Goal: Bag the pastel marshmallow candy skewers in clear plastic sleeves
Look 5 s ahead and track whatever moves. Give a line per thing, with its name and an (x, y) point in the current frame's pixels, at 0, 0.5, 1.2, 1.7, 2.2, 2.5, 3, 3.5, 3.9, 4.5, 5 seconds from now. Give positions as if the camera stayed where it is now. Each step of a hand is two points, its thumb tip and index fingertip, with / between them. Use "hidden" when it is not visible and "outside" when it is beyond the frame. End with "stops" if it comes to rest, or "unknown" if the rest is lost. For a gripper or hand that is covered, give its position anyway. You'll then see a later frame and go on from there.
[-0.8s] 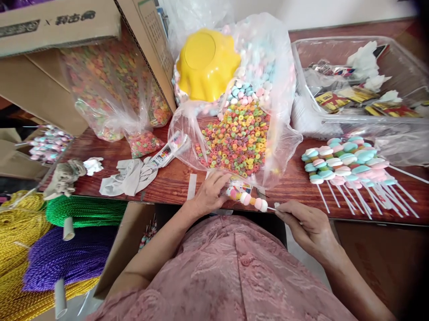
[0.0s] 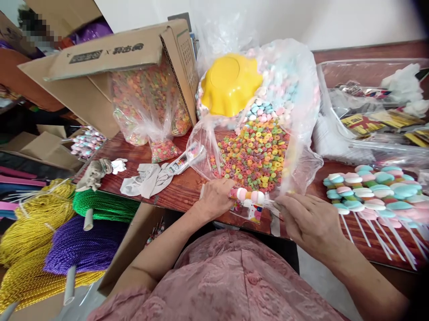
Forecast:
pink, white and blue marshmallow skewer: (243, 194) (238, 191) (230, 188) (228, 196) (233, 198) (235, 183) (241, 158) (234, 159) (224, 165) stops
clear printed plastic sleeve: (227, 196) (219, 195) (217, 193) (215, 197) (213, 192) (210, 163) (208, 125) (206, 131) (199, 135) (196, 139) (206, 137)
left hand: (236, 193)/(232, 193) (233, 193)/(231, 190) (225, 203)/(233, 173) (220, 206)/(218, 202) (221, 216)/(220, 206) (221, 180)/(226, 179) (210, 132)/(217, 115) (221, 122)/(220, 139) (219, 131)/(215, 148) (211, 134)/(213, 151) (229, 157)/(229, 163)
right hand: (282, 205)/(275, 207) (275, 197)/(273, 204) (260, 187)/(258, 194) (260, 201)/(252, 201) (261, 203)/(258, 210) (257, 195)/(249, 196) (258, 178)/(252, 186) (257, 183)/(249, 175) (236, 185)/(233, 192) (240, 191)/(232, 185) (235, 190)/(233, 196)

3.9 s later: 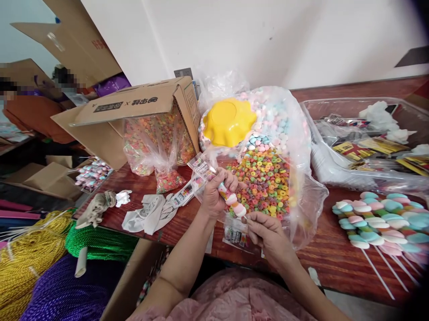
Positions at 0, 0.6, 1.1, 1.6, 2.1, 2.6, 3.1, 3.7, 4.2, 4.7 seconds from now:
pink, white and blue marshmallow skewer: (231, 199) (229, 203) (230, 202) (228, 202) (229, 201) (227, 202) (228, 207) (224, 202) (225, 207) (220, 206)
clear printed plastic sleeve: (206, 171) (204, 176) (213, 175) (208, 185) (212, 182) (209, 188) (210, 193) (214, 197) stops
left hand: (225, 168)/(221, 182) (218, 173)/(220, 186) (237, 195)/(237, 199) (220, 181)/(222, 189) (227, 186)/(231, 196) (209, 179)/(217, 189) (214, 184)/(223, 198) (241, 202)/(243, 214) (228, 194)/(231, 208) (229, 197)/(229, 215)
right hand: (246, 220)/(243, 227) (249, 226)/(241, 220) (245, 227)/(243, 232) (248, 223)/(243, 222) (249, 221)/(243, 220) (249, 226)/(242, 220) (245, 223)/(246, 233) (246, 224)/(238, 225) (247, 225)/(239, 228) (248, 230)/(248, 241)

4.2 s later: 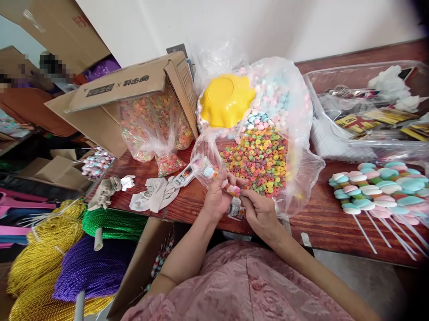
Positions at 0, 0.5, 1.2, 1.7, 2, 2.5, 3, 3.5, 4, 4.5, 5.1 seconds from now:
pink, white and blue marshmallow skewer: (223, 182) (218, 181) (246, 186) (248, 213) (250, 227) (267, 208) (273, 194) (269, 188) (237, 174) (246, 177) (262, 182)
clear printed plastic sleeve: (212, 174) (211, 176) (246, 182) (248, 214) (249, 228) (269, 208) (275, 191) (271, 186) (237, 171) (247, 174) (263, 179)
gold twist tie: hidden hidden hidden hidden hidden hidden hidden (281, 206) (249, 201) (263, 207) (251, 197)
left hand: (225, 169)/(228, 182) (226, 171)/(227, 188) (266, 221)/(240, 225) (242, 213)/(238, 219) (242, 230)/(241, 238) (249, 215)/(249, 222) (268, 212)/(256, 215) (261, 205)/(256, 210) (241, 194)/(237, 198) (244, 194)/(241, 199) (253, 201)/(255, 206)
right hand: (244, 197)/(237, 200) (244, 201)/(244, 211) (255, 202)/(242, 201) (246, 210)/(242, 204) (249, 227)/(247, 224) (311, 203)/(307, 206) (299, 201)/(293, 204) (288, 211)/(282, 210) (252, 207)/(253, 203) (273, 211)/(265, 212) (259, 203)/(245, 195)

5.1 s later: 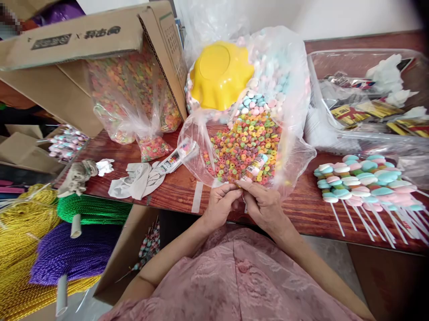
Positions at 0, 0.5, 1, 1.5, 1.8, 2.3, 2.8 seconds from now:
pink, white and blue marshmallow skewer: (253, 171) (250, 170) (273, 199) (279, 268) (275, 277) (237, 157) (233, 188)
clear printed plastic sleeve: (255, 169) (252, 168) (276, 199) (284, 272) (280, 282) (236, 153) (233, 192)
gold twist tie: (240, 186) (240, 190) (247, 201) (248, 226) (240, 236) (246, 178) (236, 177)
left hand: (242, 190)/(244, 196) (236, 186)/(235, 193) (249, 203)/(244, 210) (248, 238)/(243, 234) (249, 247)/(241, 241) (262, 227)/(258, 214) (233, 175)/(238, 166)
right hand: (248, 192)/(234, 184) (245, 196)/(245, 189) (247, 200)/(255, 209) (261, 240)/(243, 239) (257, 241)/(246, 242) (256, 184)/(252, 191) (239, 176)/(242, 183)

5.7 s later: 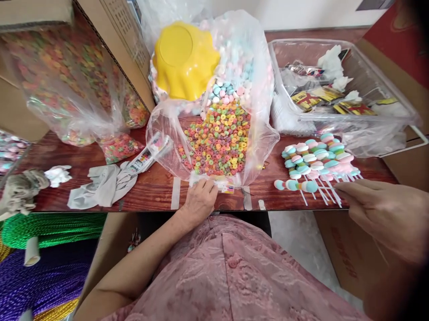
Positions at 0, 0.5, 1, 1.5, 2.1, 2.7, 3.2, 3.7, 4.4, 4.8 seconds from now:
mostly blue marshmallow skewer: (297, 185) (281, 187) (263, 190) (244, 196) (249, 192) (247, 197) (237, 201) (228, 196) (230, 195) (227, 191)
left hand: (211, 192)/(215, 192) (208, 191)/(210, 192) (210, 189)/(203, 192) (211, 191)/(204, 195) (211, 194)/(203, 195) (212, 193)/(204, 195) (212, 195)/(203, 198) (213, 196)/(204, 198) (212, 194)/(204, 195) (217, 196)/(216, 179)

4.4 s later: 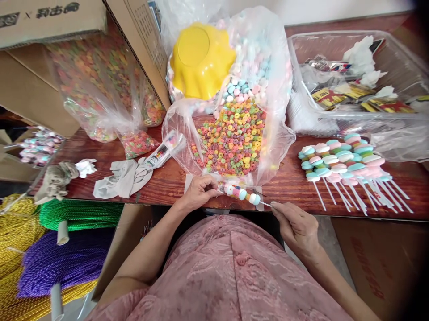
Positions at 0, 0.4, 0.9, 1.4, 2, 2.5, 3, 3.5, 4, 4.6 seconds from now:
mostly blue marshmallow skewer: (241, 193) (239, 190) (227, 191) (220, 191) (227, 194) (227, 192) (231, 190) (225, 196) (227, 195) (209, 216)
clear printed plastic sleeve: (225, 186) (225, 184) (218, 188) (215, 188) (225, 195) (226, 194) (229, 193) (224, 200) (226, 195) (206, 217)
left hand: (223, 192)/(215, 192) (228, 194)/(227, 178) (227, 191)/(224, 191) (235, 193)/(235, 186) (238, 201)/(234, 200) (237, 186)/(231, 195) (234, 175)/(236, 181) (238, 179)/(232, 191) (237, 200)/(230, 207) (231, 212)/(223, 220)
right hand: (275, 210)/(268, 208) (274, 208)/(266, 206) (267, 206)/(255, 202) (242, 196)/(238, 203) (243, 191)/(236, 196) (238, 183)/(229, 179) (240, 178)/(238, 183) (244, 173)/(236, 171) (240, 193)/(242, 199) (231, 206)/(230, 210)

